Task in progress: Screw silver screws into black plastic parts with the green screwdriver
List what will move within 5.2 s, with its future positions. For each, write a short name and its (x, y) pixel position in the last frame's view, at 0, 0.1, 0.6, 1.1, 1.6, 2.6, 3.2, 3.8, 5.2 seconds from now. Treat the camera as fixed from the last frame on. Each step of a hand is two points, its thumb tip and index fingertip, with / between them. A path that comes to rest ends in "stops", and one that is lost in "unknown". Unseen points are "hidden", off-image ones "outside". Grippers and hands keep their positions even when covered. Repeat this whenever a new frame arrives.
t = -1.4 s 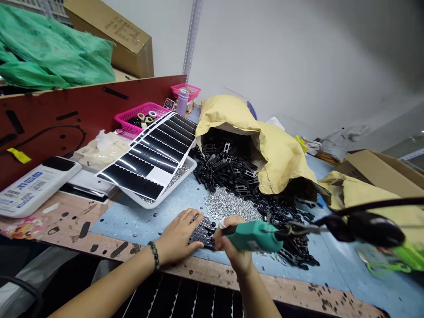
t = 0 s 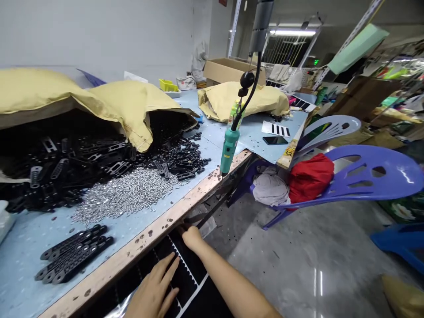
bunch of black plastic parts with screws: (76, 253) (76, 253) (76, 253) (76, 253) (76, 253) (76, 253) (76, 253) (74, 264) (85, 261)
left hand: (173, 286)/(181, 261) (172, 284)/(180, 259) (163, 277)/(175, 266) (86, 307)/(101, 271) outside/(54, 287) (51, 316)/(56, 279) outside/(3, 294) (31, 308)/(41, 278) (152, 279)/(162, 257)

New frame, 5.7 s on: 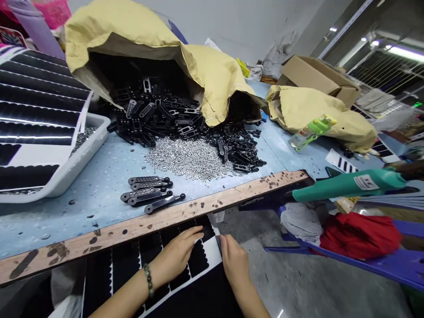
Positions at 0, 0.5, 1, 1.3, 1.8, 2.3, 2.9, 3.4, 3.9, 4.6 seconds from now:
black adhesive strips: (207, 232) (178, 226) (141, 210) (134, 214) (113, 198) (118, 198) (124, 197) (122, 197) (92, 196) hidden
left hand: (191, 243)/(206, 235) (175, 219)/(187, 217) (114, 209)/(147, 193) (130, 212)/(136, 197) (116, 200)/(112, 185) (118, 202)/(114, 189) (121, 202)/(117, 185) (117, 200)/(113, 184) (95, 195)/(101, 180) (110, 218)/(139, 194)
right hand: (224, 237)/(220, 244) (183, 255)/(181, 237) (147, 233)/(147, 221) (150, 207)/(143, 203) (140, 187)/(149, 196) (137, 189)/(143, 200) (139, 190)/(143, 201) (139, 194)/(149, 197) (136, 180)/(136, 181) (141, 175)/(148, 181)

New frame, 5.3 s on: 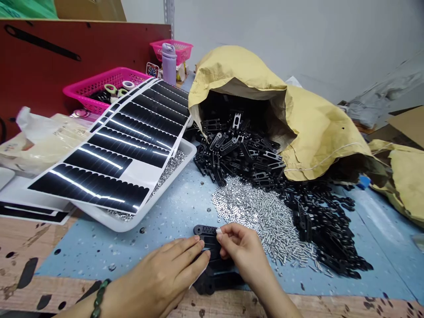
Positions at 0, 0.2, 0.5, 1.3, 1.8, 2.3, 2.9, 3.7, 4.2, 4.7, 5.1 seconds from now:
bunch of black plastic parts with screws: (212, 258) (212, 258) (212, 258) (212, 258) (212, 258) (212, 258) (203, 267) (208, 300) (221, 263) (231, 266) (236, 282)
left hand: (182, 277)/(212, 257) (186, 273)/(215, 252) (188, 276)/(219, 254) (179, 233)/(206, 224) (186, 240)/(209, 231) (191, 237)/(213, 230) (181, 274)/(194, 259) (201, 302)/(206, 283) (215, 295)/(226, 230) (214, 276)/(234, 235) (227, 305)/(226, 252)
right hand: (217, 234)/(216, 237) (218, 236)/(219, 237) (221, 237)/(221, 236) (226, 221)/(224, 223) (219, 220)/(219, 225) (223, 224)/(225, 224) (214, 274)/(208, 265) (226, 311)/(212, 303) (237, 263)/(230, 251) (250, 277)/(250, 254) (282, 310)/(264, 255)

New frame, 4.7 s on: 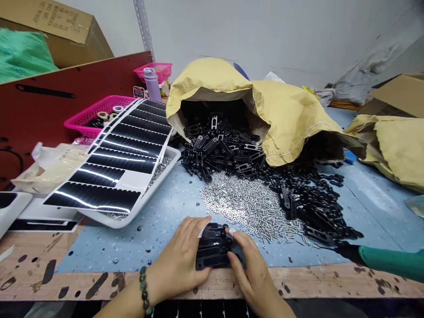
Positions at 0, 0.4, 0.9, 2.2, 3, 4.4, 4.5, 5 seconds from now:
bunch of black plastic parts with screws: (216, 246) (212, 253) (200, 258) (193, 247) stops
left hand: (203, 258)/(215, 219) (204, 271)/(209, 234) (186, 246)/(187, 219) (174, 317)/(204, 285) (188, 315)/(207, 280) (175, 301)/(184, 270) (177, 298)/(185, 267) outside
right hand: (233, 254)/(229, 233) (242, 265)/(231, 227) (209, 221)/(209, 234) (214, 259)/(211, 266) (217, 257)/(217, 257) (196, 251)/(193, 250) (197, 252)/(194, 251) (275, 303)/(276, 306)

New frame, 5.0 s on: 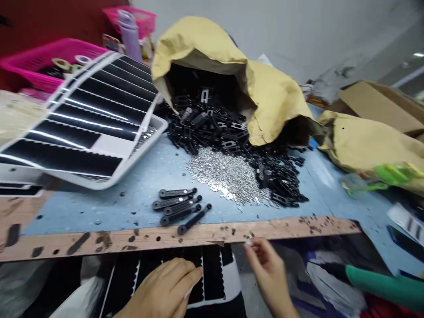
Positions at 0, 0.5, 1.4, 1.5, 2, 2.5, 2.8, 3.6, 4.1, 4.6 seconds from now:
left hand: (179, 284)/(206, 271) (216, 262)/(231, 254) (170, 243)/(186, 218) (148, 233)/(164, 209) (152, 235)/(173, 216) (157, 229)/(176, 211) (148, 232)/(170, 210) (138, 231)/(158, 210) (145, 230)/(164, 206) (150, 216)/(164, 196)
right hand: (246, 246)/(246, 249) (238, 263)/(233, 260) (208, 233)/(206, 240) (202, 212)/(203, 220) (186, 203)/(190, 214) (188, 204)/(196, 210) (172, 218)/(162, 221) (171, 200)/(169, 204) (164, 210)/(155, 196) (179, 188)/(175, 192)

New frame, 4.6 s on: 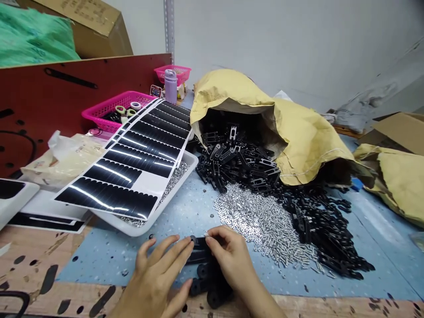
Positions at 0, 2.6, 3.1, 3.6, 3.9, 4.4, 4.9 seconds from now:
handful of black plastic parts: hidden hidden hidden (225, 233) (231, 252) (201, 213) (197, 227)
right hand: (211, 235)/(206, 239) (224, 188)/(224, 179) (264, 227)/(258, 224) (296, 203)/(287, 200) (247, 260)/(243, 256) (231, 226)/(225, 215) (228, 247)/(226, 247)

